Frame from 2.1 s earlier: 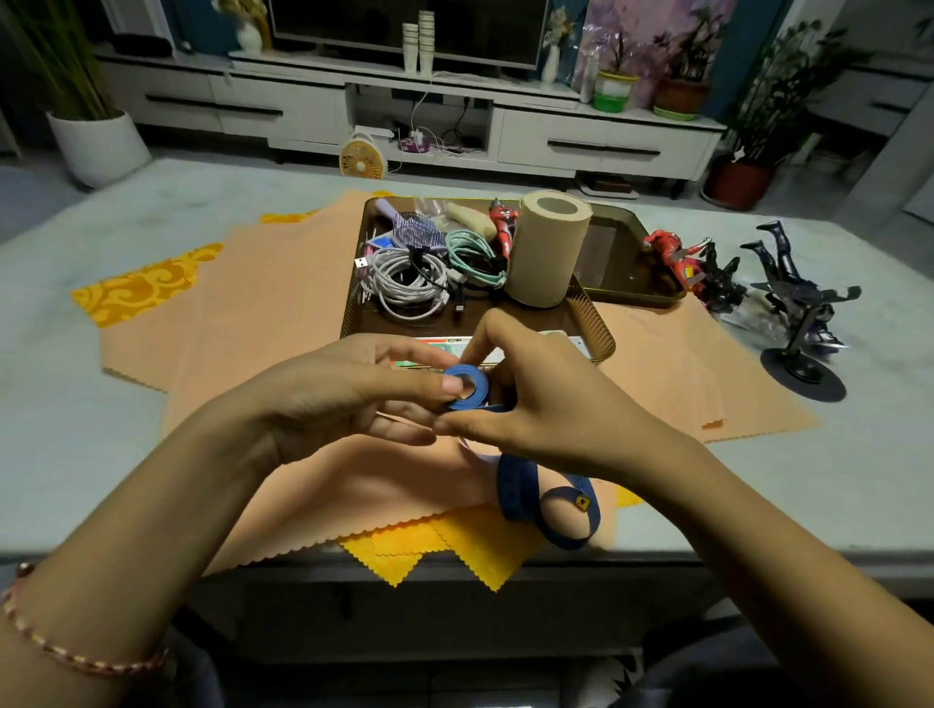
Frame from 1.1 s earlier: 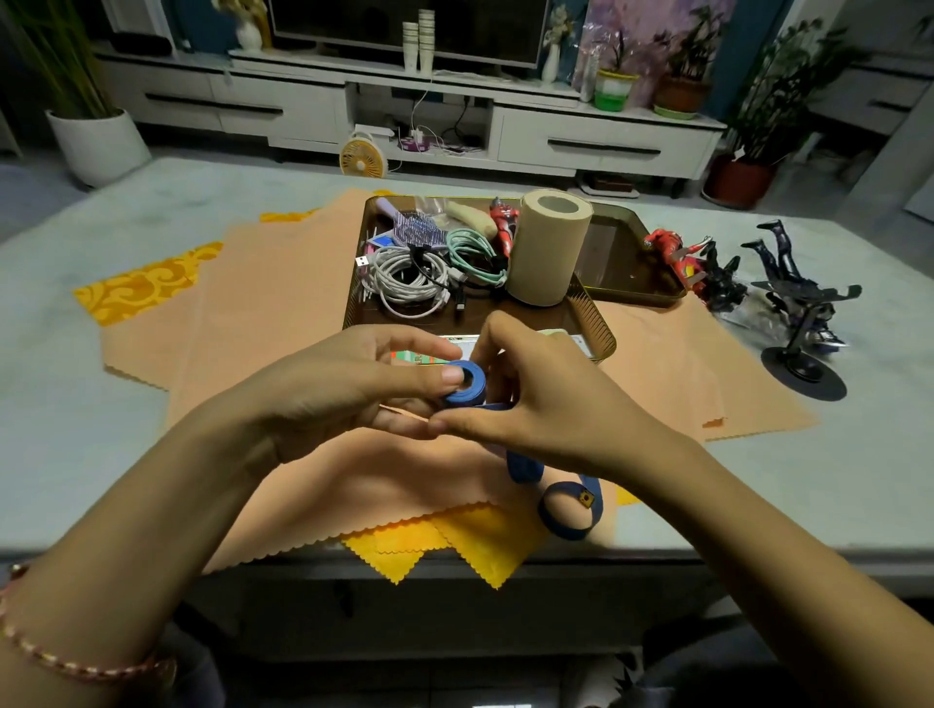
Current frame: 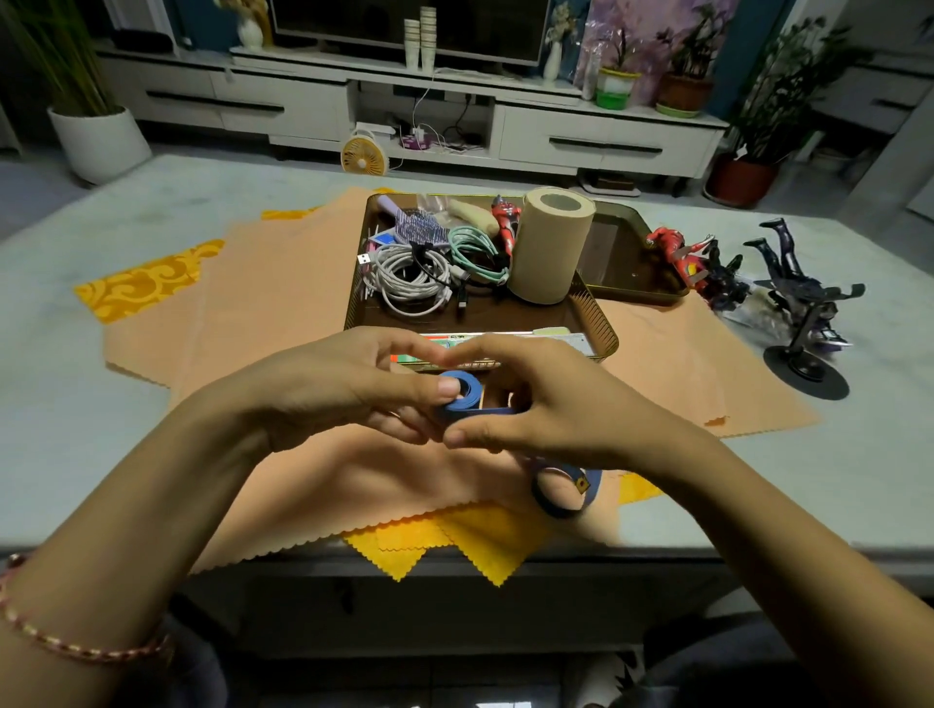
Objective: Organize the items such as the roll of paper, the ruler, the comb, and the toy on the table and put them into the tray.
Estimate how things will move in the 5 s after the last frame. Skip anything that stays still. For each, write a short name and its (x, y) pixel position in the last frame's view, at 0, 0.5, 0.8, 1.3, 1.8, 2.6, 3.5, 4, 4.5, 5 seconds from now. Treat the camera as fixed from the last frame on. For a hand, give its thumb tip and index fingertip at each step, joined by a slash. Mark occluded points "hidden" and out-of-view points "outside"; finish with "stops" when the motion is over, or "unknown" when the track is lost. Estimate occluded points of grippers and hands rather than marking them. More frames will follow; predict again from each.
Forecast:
left hand: (471, 408)/(465, 371) (450, 396)/(454, 370) (456, 384)/(462, 366) (457, 386)/(463, 366) (457, 384)/(463, 365) (459, 385)/(466, 368) (465, 384)/(469, 367) (467, 383)/(470, 367) (458, 384)/(460, 366) (446, 399)/(455, 376)
right hand: (438, 433)/(433, 375) (436, 433)/(424, 365) (422, 420)/(465, 372) (424, 419)/(443, 363) (432, 434)/(430, 368) (429, 440)/(431, 382) (430, 429)/(453, 383) (421, 431)/(462, 382) (425, 425)/(448, 367) (440, 436)/(416, 375)

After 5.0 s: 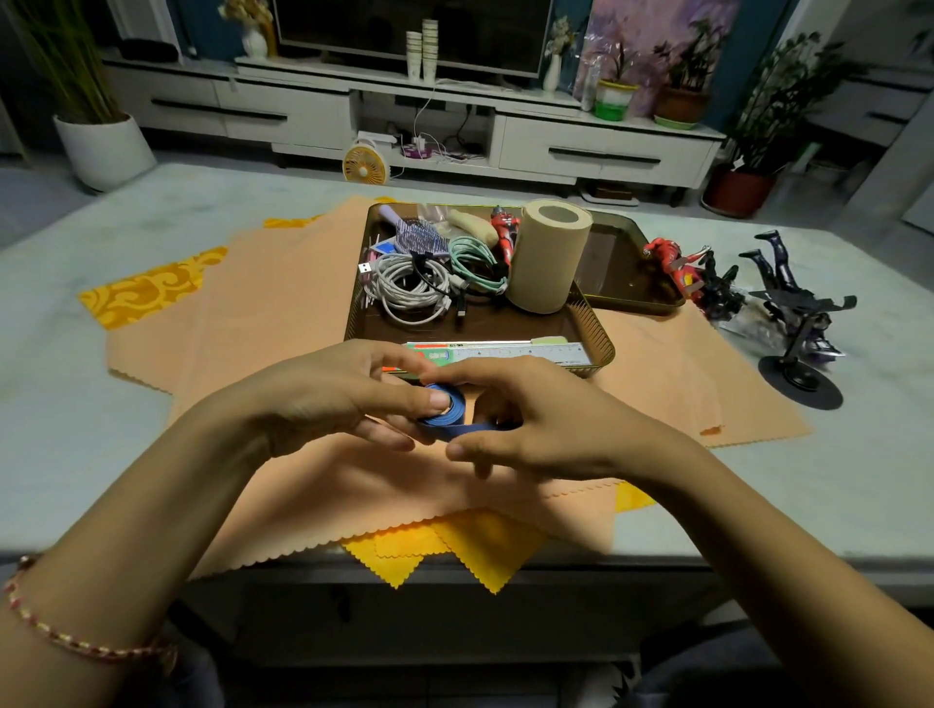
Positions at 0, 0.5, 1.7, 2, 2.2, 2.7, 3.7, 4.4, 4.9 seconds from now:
blue measuring tape: (444, 407) (456, 394) (464, 401) (460, 410) (466, 393) (470, 393) (483, 424) (487, 343) (462, 352)
left hand: (445, 408)/(454, 384) (451, 399)/(457, 369) (457, 409)/(465, 380) (458, 407)/(468, 382) (467, 392)/(472, 375) (467, 388)/(472, 384) (465, 421)/(481, 425) (496, 359)/(500, 304) (385, 355)/(437, 337)
right hand: (439, 444)/(415, 383) (435, 428)/(438, 361) (428, 439)/(453, 387) (440, 444)/(452, 397) (431, 426)/(459, 384) (439, 428)/(472, 381) (455, 391)/(427, 393) (505, 338)/(468, 336) (467, 343)/(444, 327)

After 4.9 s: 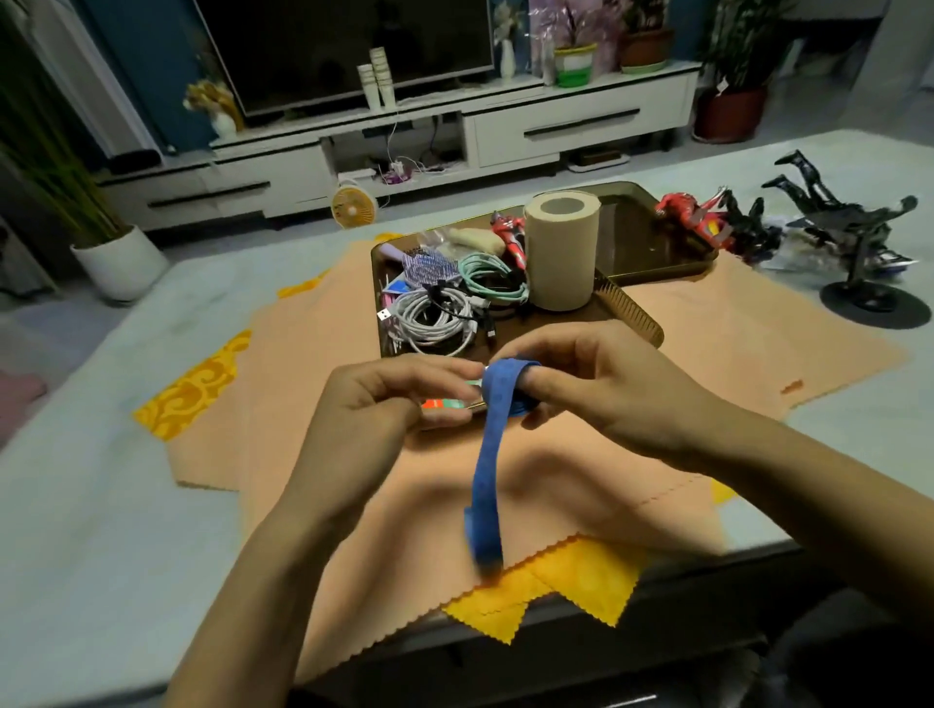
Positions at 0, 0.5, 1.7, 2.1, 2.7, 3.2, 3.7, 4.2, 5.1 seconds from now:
blue measuring tape: (508, 385) (481, 404) (432, 345) (447, 404) (456, 396) (449, 444) (437, 467) (436, 403) (455, 434)
left hand: (431, 408)/(480, 380) (456, 391)/(460, 425) (422, 351)/(433, 340) (443, 403)/(459, 373) (454, 401)/(459, 364) (474, 448)/(471, 398) (457, 485)/(451, 455) (439, 413)/(450, 385) (469, 446)/(467, 422)
right hand: (510, 373)/(483, 364) (475, 404)/(454, 389) (415, 400)/(394, 424) (459, 427)/(484, 447) (469, 374)/(435, 414) (451, 413)/(441, 464) (432, 434)/(465, 503) (458, 401)/(423, 425) (475, 442)/(471, 464)

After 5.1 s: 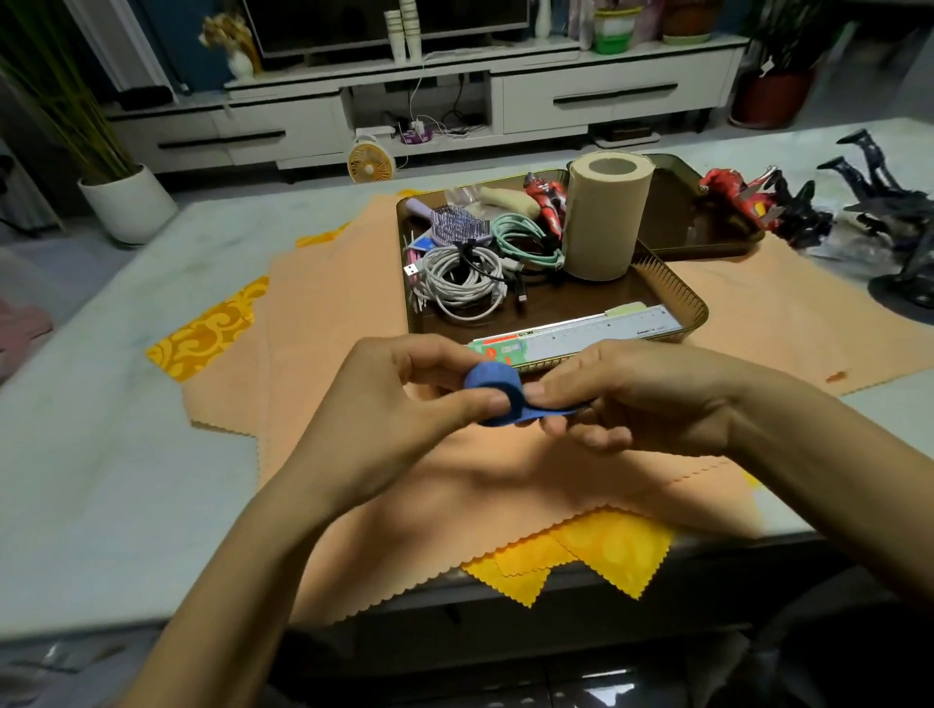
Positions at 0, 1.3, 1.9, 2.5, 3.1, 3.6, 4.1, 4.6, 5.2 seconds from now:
blue measuring tape: (495, 393) (479, 358) (455, 320) (441, 322) stops
black action figure: (800, 216) (800, 216) (800, 216) (800, 216) (800, 216) (810, 201) (827, 71) (487, 207) (505, 211)
red and silver action figure: (740, 196) (740, 196) (740, 196) (740, 196) (740, 196) (740, 196) (740, 196) (740, 196) (723, 180)
left hand: (511, 406)/(513, 379) (487, 340)/(489, 324) (334, 258)/(369, 297) (405, 299)/(419, 297) (583, 332)/(618, 330) (569, 325)/(602, 327) (528, 316)/(528, 302) (474, 290)/(448, 262) (485, 255)/(477, 230)
right hand: (514, 402)/(508, 425) (482, 338)/(476, 332) (443, 333)/(452, 305) (482, 318)/(465, 281) (811, 269)/(810, 243) (801, 224)/(794, 216) (859, 56)/(858, 49) (496, 229)/(491, 223) (760, 153)/(751, 146)

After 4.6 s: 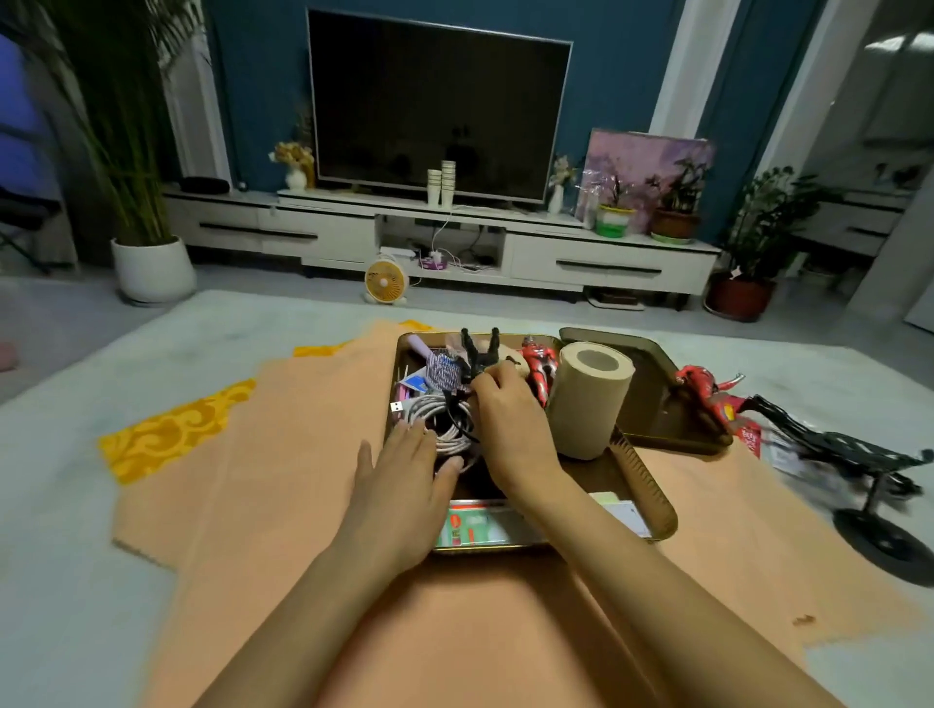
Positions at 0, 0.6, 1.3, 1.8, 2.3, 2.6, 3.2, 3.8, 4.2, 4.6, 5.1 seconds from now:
red and silver action figure: (711, 396) (695, 380) (685, 265) (437, 349) (436, 350) (444, 352) stops
purple and black action figure: (817, 445) (817, 445) (817, 445) (817, 445) (817, 445) (824, 447) (837, 450) (824, 444) (782, 272) (495, 344) (498, 300)
left hand: (452, 450)/(433, 413) (470, 416)/(467, 388) (464, 412)/(462, 381) (369, 385)/(391, 374) (402, 373)/(415, 356) (459, 362)/(448, 333) (547, 395)/(547, 362) (538, 398)/(536, 373) (491, 348)/(501, 329) (493, 347)/(505, 365) (425, 319)/(437, 321)
right hand: (484, 392)/(480, 384) (727, 372)/(719, 363) (665, 286)/(673, 282) (404, 392)/(406, 370) (419, 373)/(417, 357) (720, 321)/(699, 311) (753, 424)/(747, 415) (794, 437)/(796, 424) (746, 235)/(762, 232) (490, 300)/(486, 304) (520, 303)/(532, 282)

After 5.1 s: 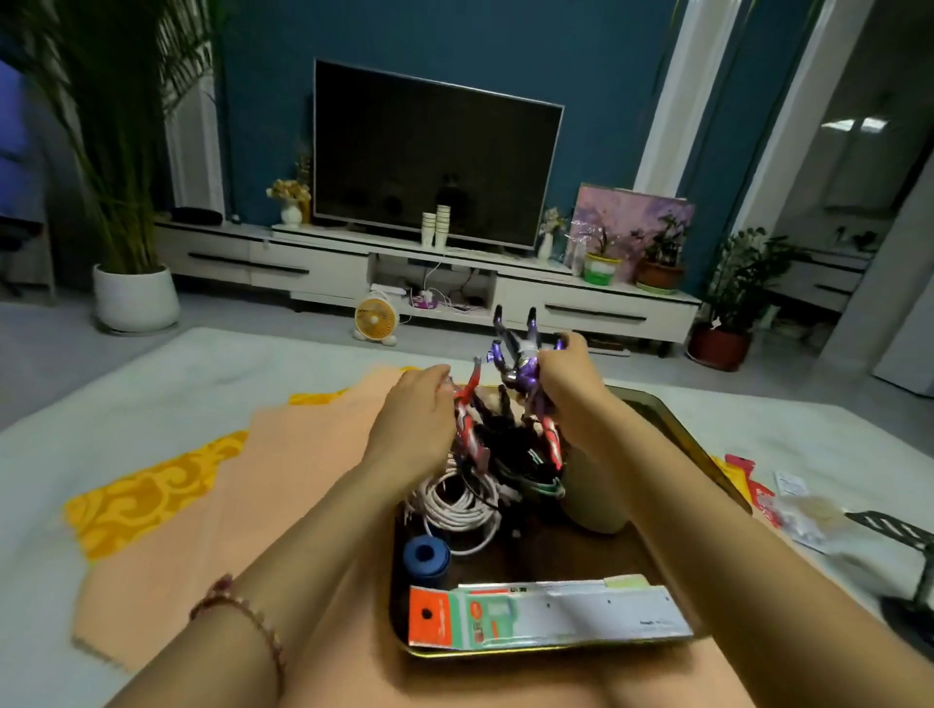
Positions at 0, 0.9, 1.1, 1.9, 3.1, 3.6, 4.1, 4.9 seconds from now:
purple and black action figure: (521, 362) (505, 401) (505, 401) (544, 426) stops
black folding phone stand: (916, 577) (916, 577) (916, 577) (916, 577) (553, 650) (477, 642) (480, 623) (472, 651)
left hand: (443, 379)/(453, 380) (487, 396)/(497, 397) (486, 383)/(491, 378) (797, 558)/(822, 541) unknown
right hand: (541, 364)/(550, 341) (507, 408)/(537, 399) (505, 402)/(539, 386) outside (607, 684)/(603, 633) (563, 595)/(531, 553) (522, 578)/(495, 615) (557, 638)/(462, 655)

